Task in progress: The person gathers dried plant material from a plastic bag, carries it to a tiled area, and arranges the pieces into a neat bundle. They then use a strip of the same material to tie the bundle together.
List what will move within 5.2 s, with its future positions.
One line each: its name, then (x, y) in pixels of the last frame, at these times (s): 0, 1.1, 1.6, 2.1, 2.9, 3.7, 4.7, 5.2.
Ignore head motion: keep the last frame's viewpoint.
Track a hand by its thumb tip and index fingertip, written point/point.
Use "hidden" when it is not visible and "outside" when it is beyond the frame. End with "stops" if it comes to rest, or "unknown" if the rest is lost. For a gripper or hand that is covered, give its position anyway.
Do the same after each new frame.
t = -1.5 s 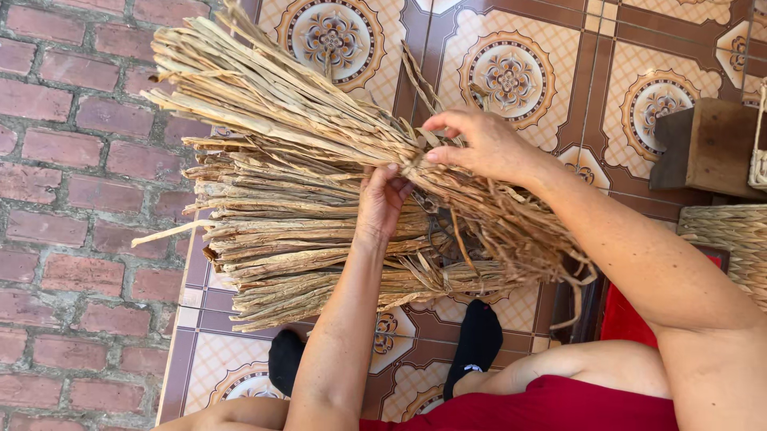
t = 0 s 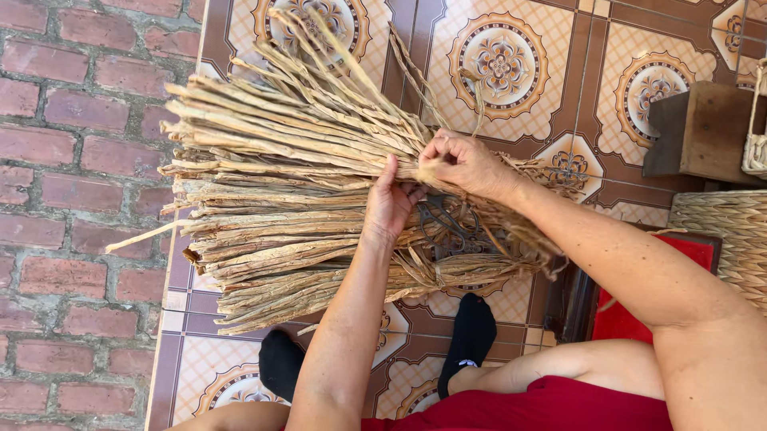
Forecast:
golden bundle of dried stalks: (360, 156) (374, 165) (371, 165) (368, 161) (366, 164) (367, 168) (372, 161) (374, 165)
dried binding strip: (422, 171) (422, 188) (437, 175) (425, 180) (417, 195) (427, 178) (464, 169) (457, 165)
left hand: (390, 160)/(408, 155) (397, 166)/(405, 161) (388, 162)/(400, 152) (388, 156)/(393, 153) (389, 163)/(389, 153) (373, 161)/(388, 154) (377, 167)/(402, 155) (373, 165)/(392, 157)
right hand: (431, 172)/(427, 169) (441, 179)/(442, 178) (444, 184)/(432, 191) (441, 167)/(429, 167) (421, 203)/(433, 193) (458, 175)/(454, 169) (510, 154)/(507, 151) (489, 162)/(485, 163)

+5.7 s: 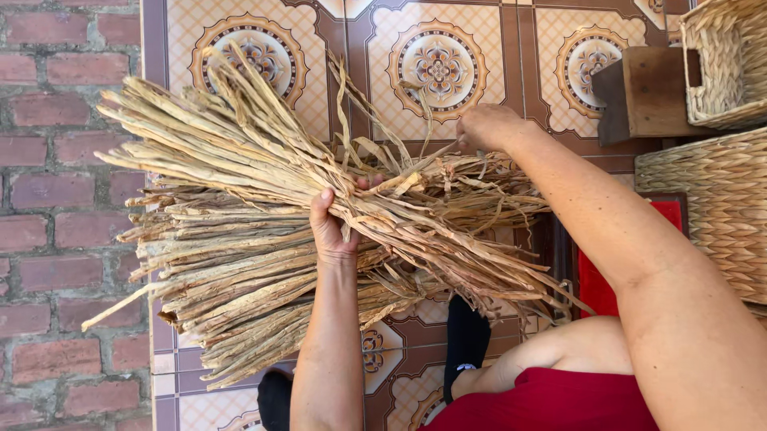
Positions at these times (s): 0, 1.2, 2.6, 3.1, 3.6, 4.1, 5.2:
golden bundle of dried stalks: (330, 192) (322, 195) (331, 82) (326, 59) (328, 57) (334, 35) (339, 49)
dried stalk bundle with one long protruding stalk: (282, 245) (282, 245) (282, 245) (282, 245) (314, 193) (330, 213) (345, 245)
thick tied bundle of dried stalks: (300, 287) (300, 287) (300, 287) (300, 287) (300, 287) (354, 269) (366, 279)
slim tied bundle of dried stalks: (366, 302) (366, 302) (366, 302) (366, 302) (366, 302) (368, 296) (375, 315)
left hand: (329, 192)/(351, 180) (317, 196)/(333, 179) (371, 128)/(369, 128) (363, 130)/(361, 140) (383, 165)/(364, 144) (382, 183)/(360, 177) (417, 220)/(402, 220)
right hand: (466, 147)/(464, 144) (470, 143)/(466, 138) (383, 98)/(380, 70) (376, 75)/(373, 46) (394, 65)/(368, 39) (383, 111)/(365, 89) (419, 119)/(388, 112)

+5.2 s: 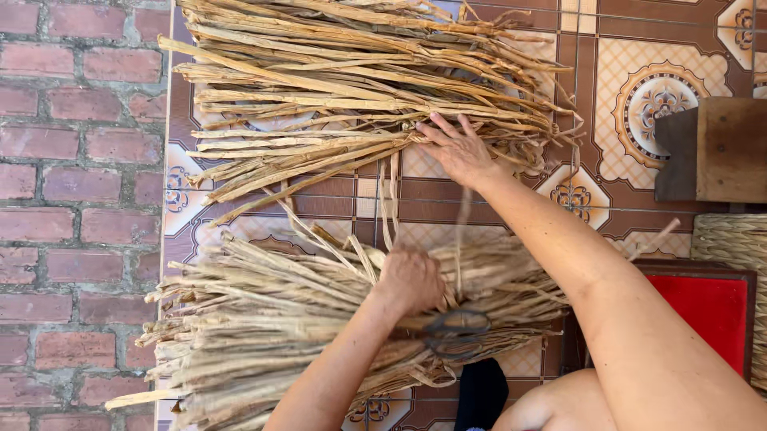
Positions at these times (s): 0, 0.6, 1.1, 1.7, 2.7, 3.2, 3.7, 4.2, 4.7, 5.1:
golden bundle of dried stalks: (372, 90) (380, 184) stops
dried stalk bundle with one long protruding stalk: (360, 293) (367, 318) (367, 318) (367, 318) (384, 311) (378, 310) (385, 269) (307, 224) (271, 230) (259, 216)
thick tied bundle of dried stalks: (378, 341) (344, 394) stops
slim tied bundle of dried stalks: (383, 371) (366, 385) stops
dark metal scissors: (446, 332) (446, 332) (446, 332) (446, 332) (630, 308) (665, 338) hidden hidden hidden hidden
dried binding strip: hidden (461, 319) (461, 319) hidden hidden hidden (376, 273) (337, 258) (285, 239) (261, 211)
left hand: (439, 278)/(423, 271) (364, 238)/(368, 227) (338, 315)/(340, 299) (405, 363)/(413, 352) (462, 334)/(462, 297) (430, 336)/(432, 293) (361, 314)/(366, 257) (345, 265)/(304, 182) (243, 228)/(297, 200) (281, 251)/(236, 205)
right hand: (452, 157)/(420, 146) (436, 202)/(430, 196) (478, 330)/(476, 301) (456, 321)/(459, 310) (599, 286)/(605, 281) (648, 317)/(659, 308) (477, 298)/(455, 264) (348, 234)/(340, 196) (309, 277)/(322, 236) (319, 251)/(311, 213)

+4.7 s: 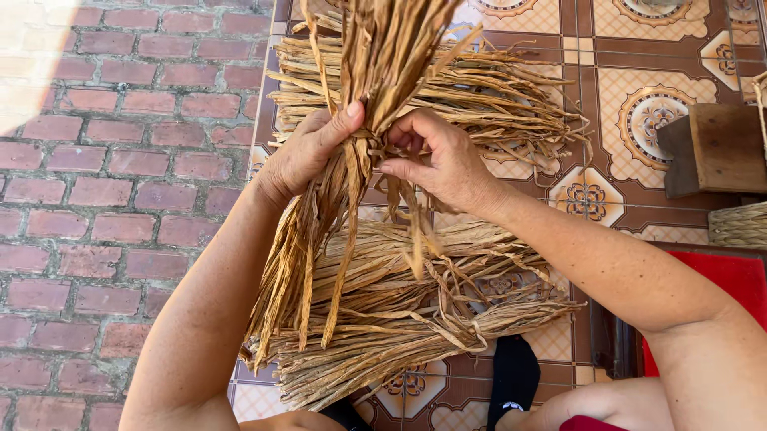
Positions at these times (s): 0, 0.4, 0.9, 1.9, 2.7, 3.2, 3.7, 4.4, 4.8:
dried stalk bundle with one long protruding stalk: (360, 138) (350, 131) (346, 128) (350, 121) (367, 110) (364, 120) (365, 120) (365, 126) (370, 127)
dried binding strip: (369, 141) (355, 124) (351, 121) (356, 112) (370, 111) (366, 118) (369, 115) (369, 124) (382, 143)
left hand: (356, 108)/(375, 126) (373, 134)/(339, 121) (362, 136)/(332, 102) (334, 131)/(329, 90) (372, 136)/(342, 105) (348, 134)/(335, 108) (358, 143)/(342, 128) (356, 151)/(346, 122) (349, 157)/(337, 115)
right hand: (383, 168)/(394, 138) (389, 156)/(385, 132) (375, 143)/(379, 126) (379, 128)/(377, 118) (381, 123)/(389, 128) (386, 131)/(401, 116) (378, 127)/(383, 128) (385, 138)/(390, 129) (403, 141)/(399, 132)

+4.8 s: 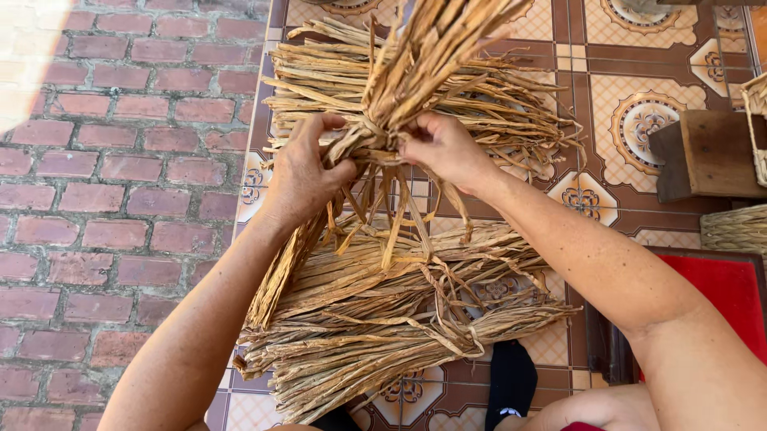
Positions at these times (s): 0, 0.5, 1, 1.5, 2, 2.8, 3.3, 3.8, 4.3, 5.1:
dried stalk bundle with one long protruding stalk: (369, 134) (368, 124) (355, 136) (355, 142) (357, 130) (361, 138) (383, 133) (367, 74) (413, 186) (408, 210)
dried binding strip: (381, 150) (397, 125) (398, 142) (408, 129) (414, 113) (391, 161) (422, 137) (433, 107) (524, 221) (500, 162)
left hand: (348, 164)/(336, 123) (346, 162)/(322, 104) (376, 165)/(373, 118) (383, 167)/(378, 127) (378, 149)/(370, 129) (384, 158)/(384, 142) (397, 153)/(390, 125) (380, 70)/(385, 11) (441, 186)/(452, 142) (437, 229)/(430, 201)
right hand: (402, 148)/(397, 139) (413, 132)/(403, 139) (415, 143)/(424, 170) (420, 109)/(414, 129) (426, 105)/(437, 101) (415, 184)/(417, 181) (417, 164)/(420, 139) (432, 116)/(430, 123) (478, 199)/(461, 206) (501, 184)/(497, 168)

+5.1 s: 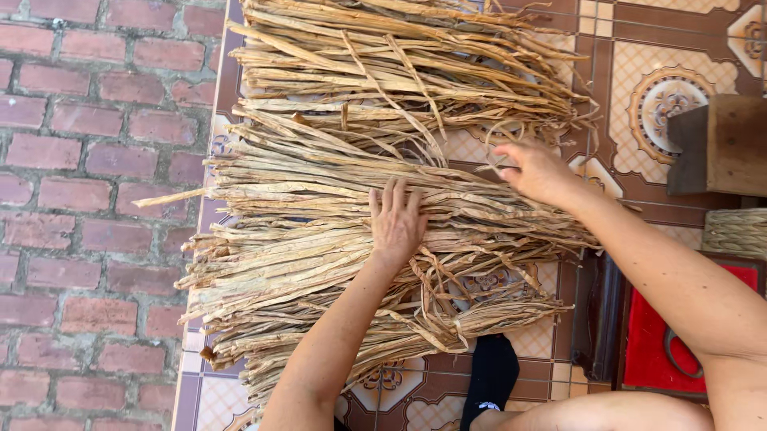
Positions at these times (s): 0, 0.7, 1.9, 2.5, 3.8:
dried stalk bundle with one long protruding stalk: (395, 198) (382, 214) (375, 203) (371, 200) (365, 196)
left hand: (427, 220)/(421, 188) (418, 278)/(417, 260) (385, 241)/(373, 206) (391, 246)/(381, 220) (315, 153)/(308, 142)
right hand: (502, 175)/(498, 155) (448, 176)/(444, 158) (416, 151)/(415, 138) (411, 155)/(405, 146) (472, 221)/(423, 202)

